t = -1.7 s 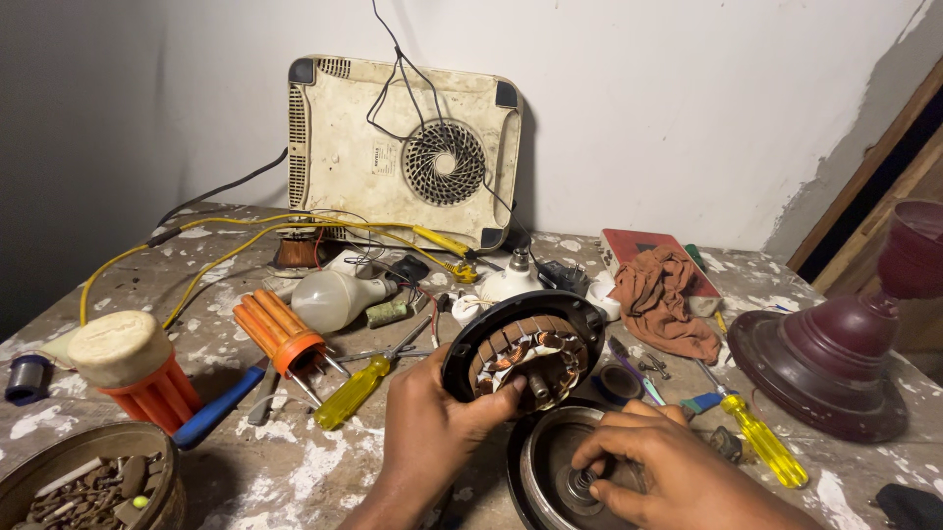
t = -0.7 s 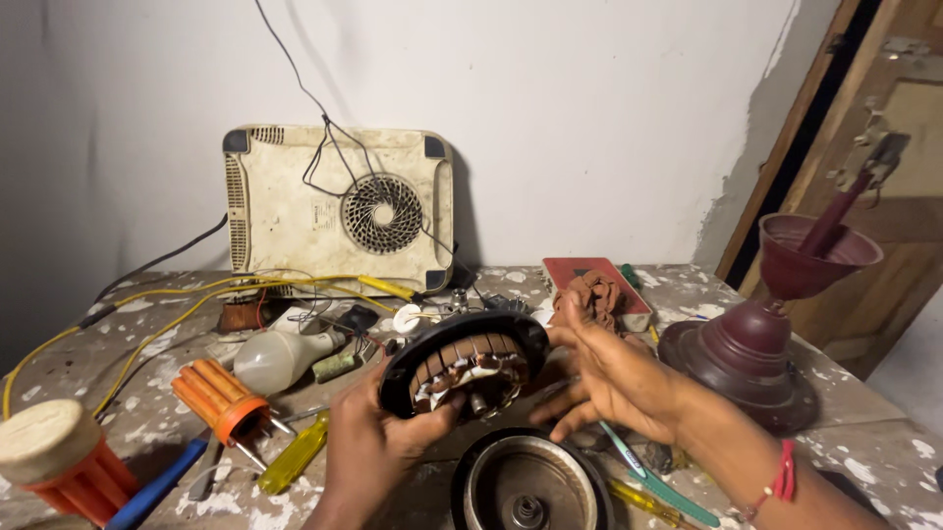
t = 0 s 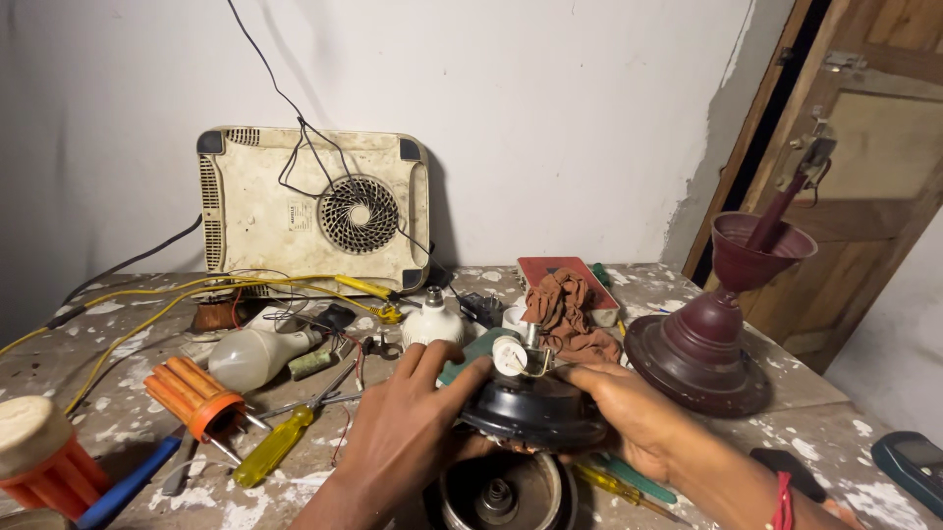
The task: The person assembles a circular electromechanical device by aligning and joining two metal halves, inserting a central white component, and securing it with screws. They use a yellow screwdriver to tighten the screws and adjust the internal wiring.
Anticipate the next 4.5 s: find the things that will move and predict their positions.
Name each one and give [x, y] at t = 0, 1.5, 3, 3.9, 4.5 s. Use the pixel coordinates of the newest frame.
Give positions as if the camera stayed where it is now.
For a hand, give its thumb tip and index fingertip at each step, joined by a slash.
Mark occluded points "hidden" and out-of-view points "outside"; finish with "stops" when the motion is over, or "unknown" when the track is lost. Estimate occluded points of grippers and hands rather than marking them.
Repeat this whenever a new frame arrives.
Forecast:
black motor cover with stator and white capacitor: [530, 405] [532, 418] [532, 424] [519, 449] [519, 459]
left hand: [488, 445]/[485, 357] [482, 441]/[464, 386] [484, 474]/[454, 413] [465, 513]/[449, 411] outside/[447, 419]
right hand: [571, 368]/[549, 371] [561, 381]/[546, 412] [556, 382]/[566, 412] [542, 422]/[552, 420] [537, 443]/[571, 402]

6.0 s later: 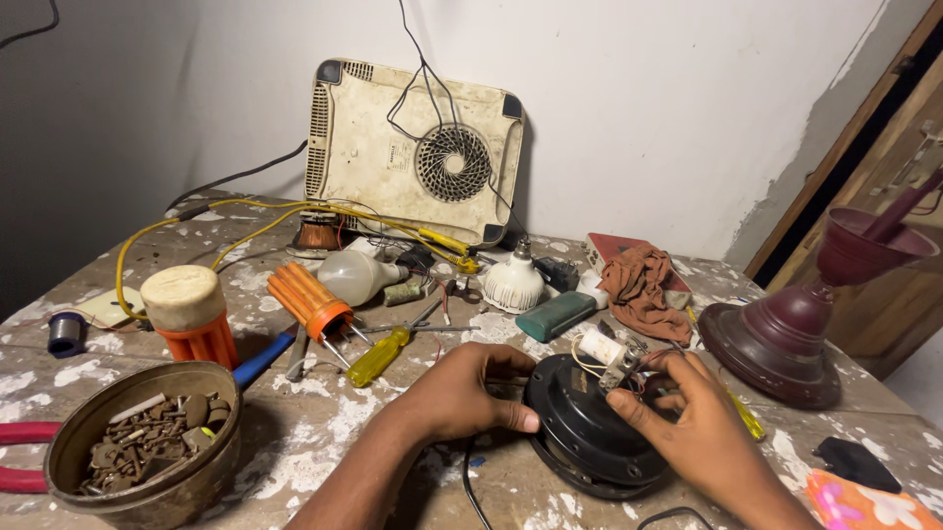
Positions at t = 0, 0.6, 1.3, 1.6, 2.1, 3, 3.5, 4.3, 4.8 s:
black motor cover with stator and white capacitor: [597, 412] [595, 418] [596, 433] stops
left hand: [534, 431]/[538, 374] [542, 390]/[528, 366] [535, 399]/[526, 379] [536, 413]/[527, 383] [538, 417]/[534, 378] [554, 446]/[535, 387] [562, 473]/[543, 381] [548, 472]/[549, 378] [541, 446]/[546, 376]
right hand: [615, 397]/[634, 364] [624, 399]/[659, 327] [616, 406]/[589, 357] [639, 407]/[582, 361] [626, 407]/[587, 362] [617, 494]/[628, 362] [621, 511]/[641, 379] [617, 514]/[644, 388] [612, 517]/[634, 363]

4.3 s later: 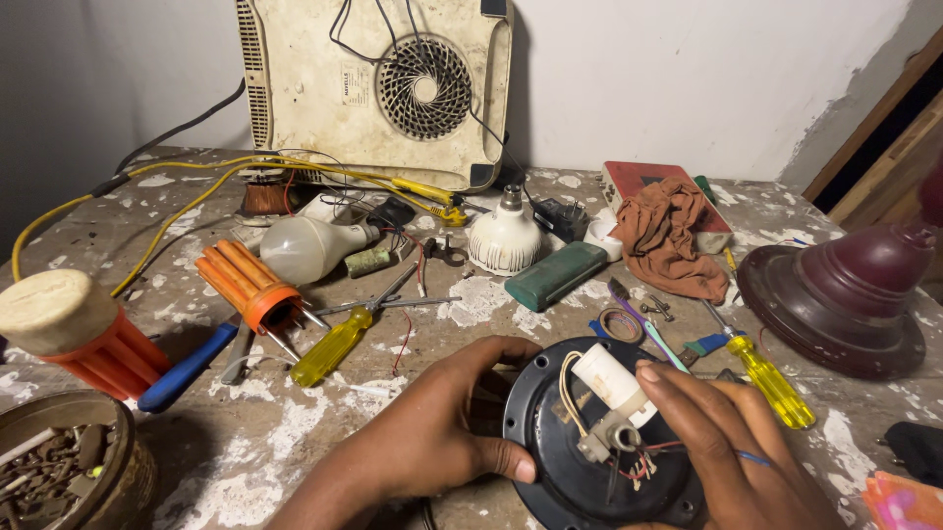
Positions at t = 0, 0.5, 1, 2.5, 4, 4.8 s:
black motor cover with stator and white capacitor: [601, 439] [596, 434] [586, 420] [498, 344] [510, 367] [514, 367]
left hand: [530, 482]/[540, 358] [525, 447]/[538, 353] [516, 419]/[526, 344] [427, 320]/[440, 293] [454, 348]/[450, 305] [457, 367]/[452, 311]
right hand: [618, 520]/[658, 375] [611, 527]/[647, 340] [639, 486]/[690, 308] [530, 378]/[524, 280] [507, 374]/[541, 305] [521, 383]/[552, 313]

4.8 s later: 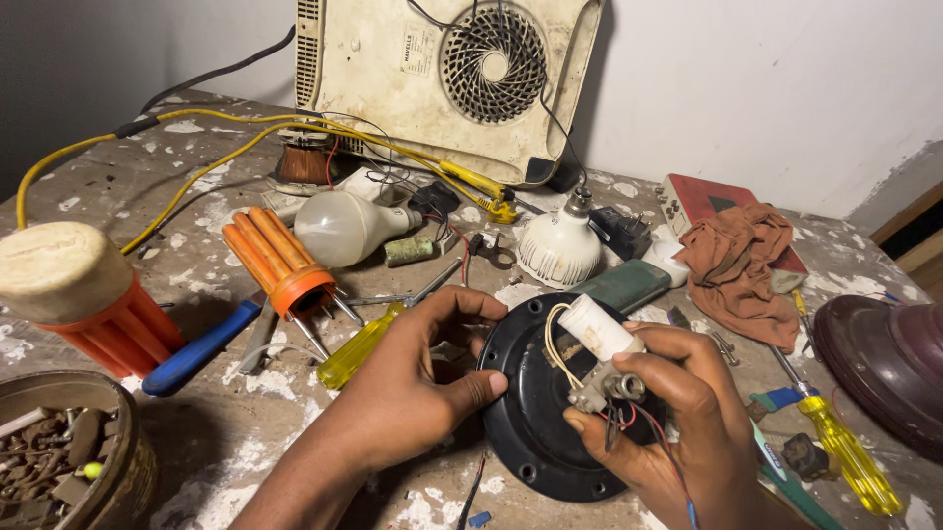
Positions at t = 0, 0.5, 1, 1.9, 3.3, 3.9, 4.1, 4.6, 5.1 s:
left hand: [502, 388]/[501, 322] [508, 397]/[501, 331] [499, 370]/[497, 330] [495, 347]/[490, 318] [505, 350]/[495, 369] [507, 418]/[503, 343] [508, 431]/[507, 347] [516, 431]/[503, 342] [503, 461]/[505, 367]
right hand: [578, 421]/[630, 349] [579, 418]/[630, 341] [569, 434]/[615, 359] [571, 427]/[619, 356] [587, 412]/[605, 334] [598, 382]/[603, 316] [606, 366]/[605, 308] [608, 355]/[602, 298] [602, 387]/[598, 318]

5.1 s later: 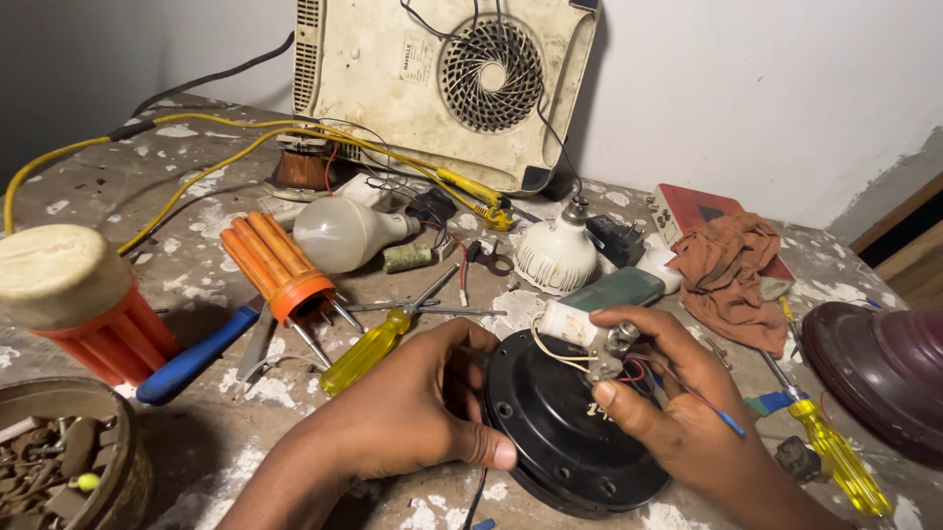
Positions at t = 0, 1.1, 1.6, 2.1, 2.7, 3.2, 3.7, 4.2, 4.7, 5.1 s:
left hand: [505, 465]/[505, 371] [510, 449]/[498, 361] [497, 443]/[495, 337] [508, 457]/[502, 337] [499, 445]/[515, 339] [498, 457]/[511, 341] [506, 478]/[513, 342] [505, 474]/[519, 345] [509, 462]/[508, 337] [522, 458]/[503, 328]
right hand: [602, 391]/[597, 322] [596, 401]/[595, 330] [582, 397]/[596, 325] [576, 403]/[596, 325] [573, 418]/[599, 336] [574, 436]/[610, 352] [577, 432]/[620, 353] [574, 434]/[622, 353] [594, 449]/[624, 332] outside/[602, 501]

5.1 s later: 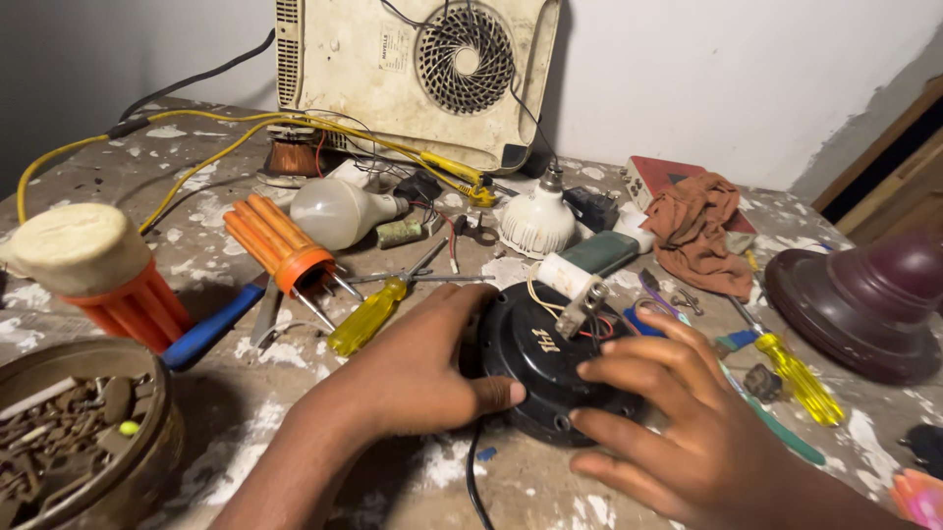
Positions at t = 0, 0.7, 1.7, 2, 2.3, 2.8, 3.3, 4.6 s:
black motor cover with stator and white capacitor: [560, 356] [560, 351] [551, 335] [559, 329] [556, 338] [560, 352] [560, 353] [568, 355]
round motor housing with metal rotor ring: [557, 423] [560, 424] [556, 394] [563, 389] [561, 400] [564, 423] stops
left hand: [516, 395]/[491, 288] [508, 433]/[510, 399] [516, 412]/[496, 367] [530, 412]/[513, 370] [523, 422]/[506, 395] [520, 435]/[507, 415] [521, 438]/[508, 429] [536, 402]/[488, 317]
right hand: [585, 473]/[589, 423] [572, 454]/[588, 410] [578, 434]/[582, 371] [588, 422]/[598, 368] [585, 432]/[601, 382] [601, 451]/[612, 403] [607, 437]/[612, 405] [633, 371]/[618, 332]

